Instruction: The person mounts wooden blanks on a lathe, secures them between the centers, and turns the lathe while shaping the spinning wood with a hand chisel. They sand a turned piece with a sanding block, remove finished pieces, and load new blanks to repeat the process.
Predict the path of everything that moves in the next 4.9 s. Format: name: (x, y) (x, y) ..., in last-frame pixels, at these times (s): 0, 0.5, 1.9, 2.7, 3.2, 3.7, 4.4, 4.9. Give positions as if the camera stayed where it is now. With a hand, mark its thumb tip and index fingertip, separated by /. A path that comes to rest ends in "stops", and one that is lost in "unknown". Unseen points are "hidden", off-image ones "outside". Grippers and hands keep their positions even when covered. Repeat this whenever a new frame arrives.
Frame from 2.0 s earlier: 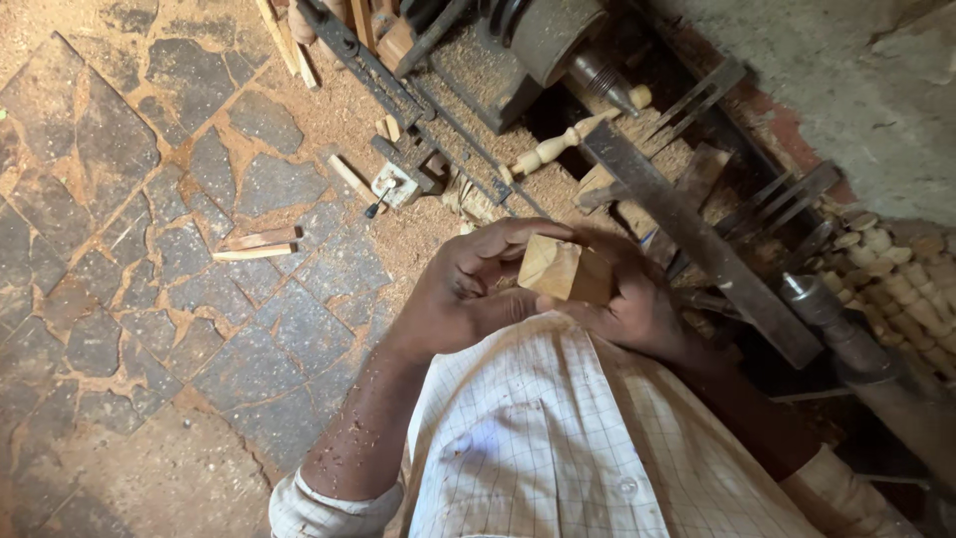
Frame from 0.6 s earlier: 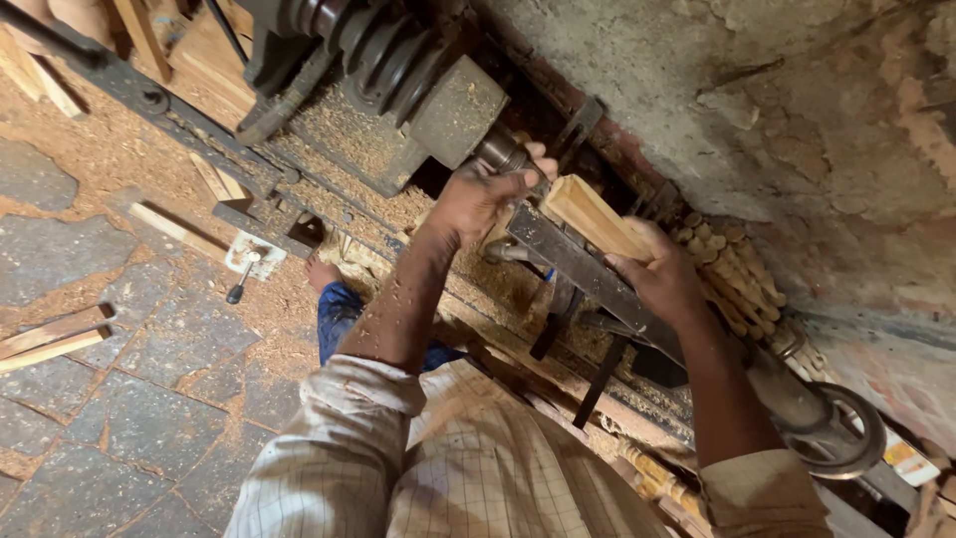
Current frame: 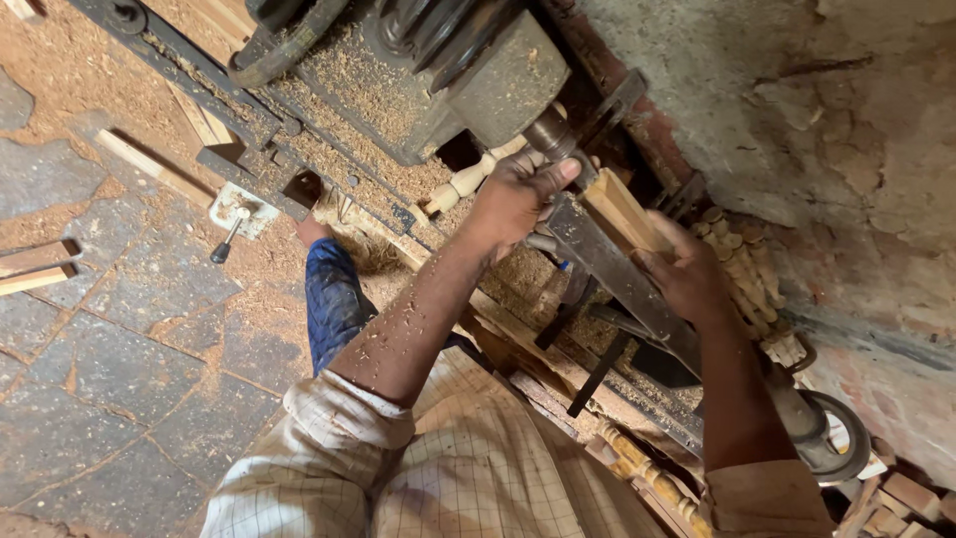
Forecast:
square wooden blank: (627, 215) (627, 223) (617, 230) (619, 239) (605, 236) stops
metal tailstock handwheel: (823, 438) (823, 438) (823, 438) (823, 438) (766, 419) (775, 427) (779, 428) (799, 435)
left hand: (573, 169)/(579, 168) (572, 178)/(573, 176) (532, 215)/(522, 202) (585, 234)/(606, 202) (581, 220)/(604, 203) stops
right hand: (640, 255)/(647, 214) (644, 260)/(646, 220) (631, 268)/(645, 226) (611, 261)/(649, 218) (863, 381)/(867, 379) (865, 435)/(867, 428) (857, 463)/(848, 454) (888, 451)/(880, 431)

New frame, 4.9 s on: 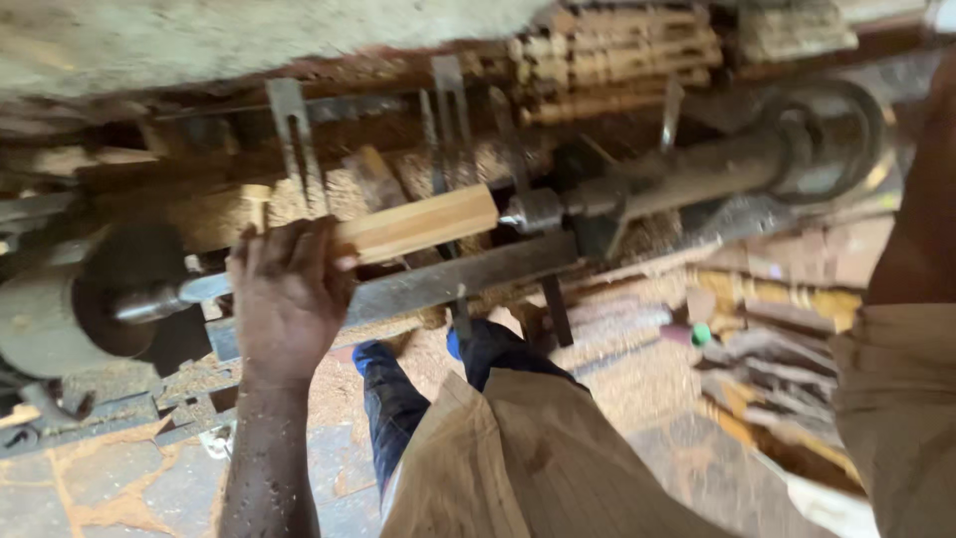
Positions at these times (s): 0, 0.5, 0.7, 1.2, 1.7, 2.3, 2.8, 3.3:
square wooden blank: (373, 236) (376, 243) (405, 229) (423, 198) (444, 187) (447, 187) (428, 202) (381, 241)
metal tailstock handwheel: (825, 140) (817, 140) (817, 140) (817, 140) (817, 140) (817, 140) (817, 140) (783, 149)
left hand: (336, 254)/(330, 217) (343, 270)/(342, 237) (373, 274)/(353, 264) (411, 251)/(396, 223) (441, 229)/(429, 214) (442, 226)/(421, 203) (423, 231)/(396, 203) (373, 256)/(358, 232)

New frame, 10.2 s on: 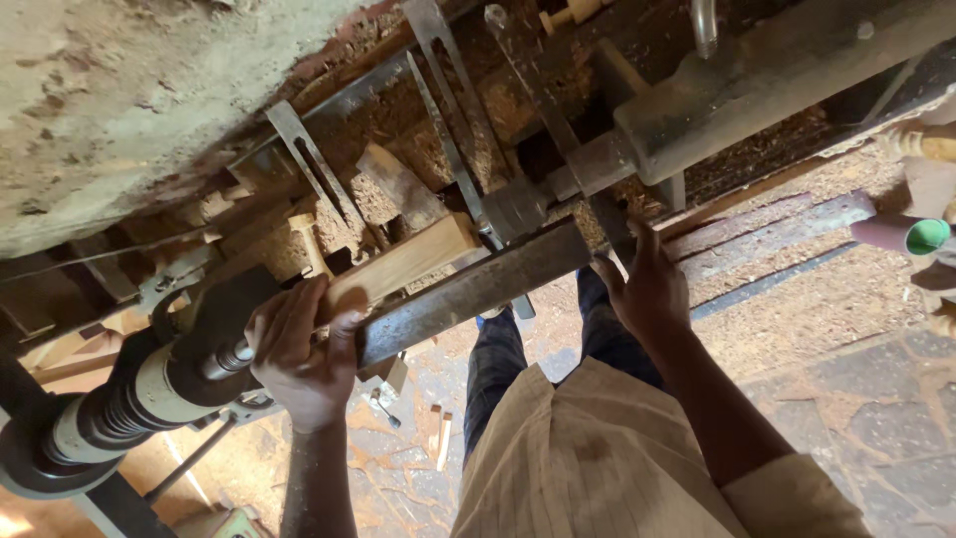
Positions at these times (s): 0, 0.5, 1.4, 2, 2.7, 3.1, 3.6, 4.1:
long flat steel chisel: (575, 161) (693, 425) (653, 227) (600, 168) (613, 337) (633, 342) (727, 414) (556, 181)
right hand: (597, 259)/(634, 218) (727, 478)/(743, 464) (648, 218)/(543, 175) (656, 206)/(563, 155) (608, 369)/(566, 339) (585, 374)/(565, 327) (713, 425)/(718, 413) (562, 211)/(560, 182)

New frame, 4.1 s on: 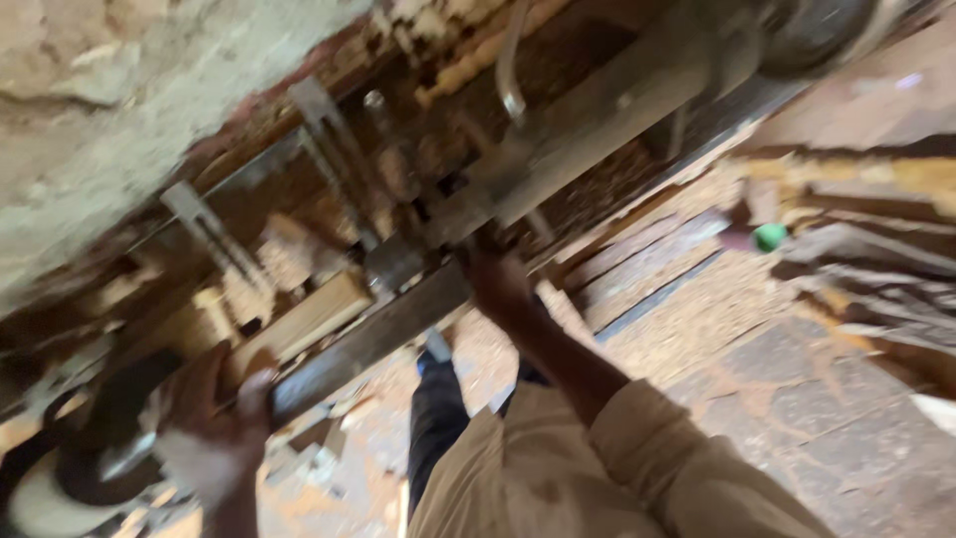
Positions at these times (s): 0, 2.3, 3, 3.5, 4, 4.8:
square wooden blank: (276, 341) (279, 347) (307, 326) (310, 288) (344, 230) (333, 241)
metal tailstock handwheel: (826, 22) (826, 22) (826, 22) (826, 22) outside outside
left hand: (275, 365)/(228, 354) (279, 369)/(230, 349) (319, 357)/(286, 341) (350, 327)/(337, 307) (356, 241)/(367, 230) (334, 239)/(340, 235)

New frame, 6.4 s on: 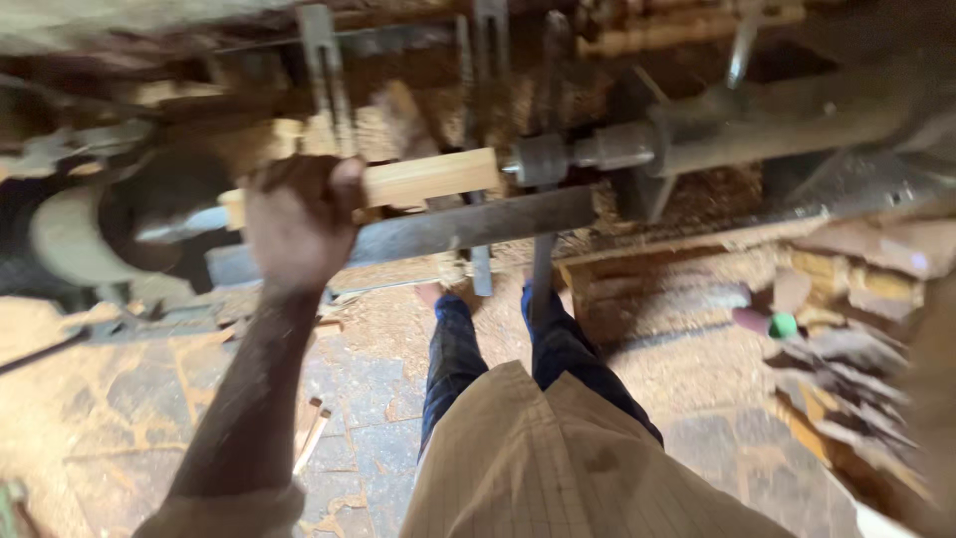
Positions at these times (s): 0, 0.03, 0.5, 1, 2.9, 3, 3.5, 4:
square wooden blank: (361, 187) (361, 190) (346, 189) (363, 182) (407, 141) stops
long flat steel chisel: (548, 172) (548, 172) (548, 172) (548, 172) (679, 195) (630, 260) (548, 202) (596, 304)
metal tailstock handwheel: hidden hidden (951, 81) outside hidden hidden hidden hidden
left hand: (358, 158)/(349, 193) (357, 158)/(347, 195) (347, 156)/(332, 188) (353, 152)/(347, 188) (401, 272)/(352, 251) (399, 341)/(355, 324) (340, 361)/(314, 368) (349, 354)/(337, 352)
right hand: (853, 161)/(909, 132) (862, 163)/(921, 132) outside outside (647, 124)/(661, 89) (590, 231)/(597, 213) (552, 215)/(567, 208) (592, 341)/(597, 347)

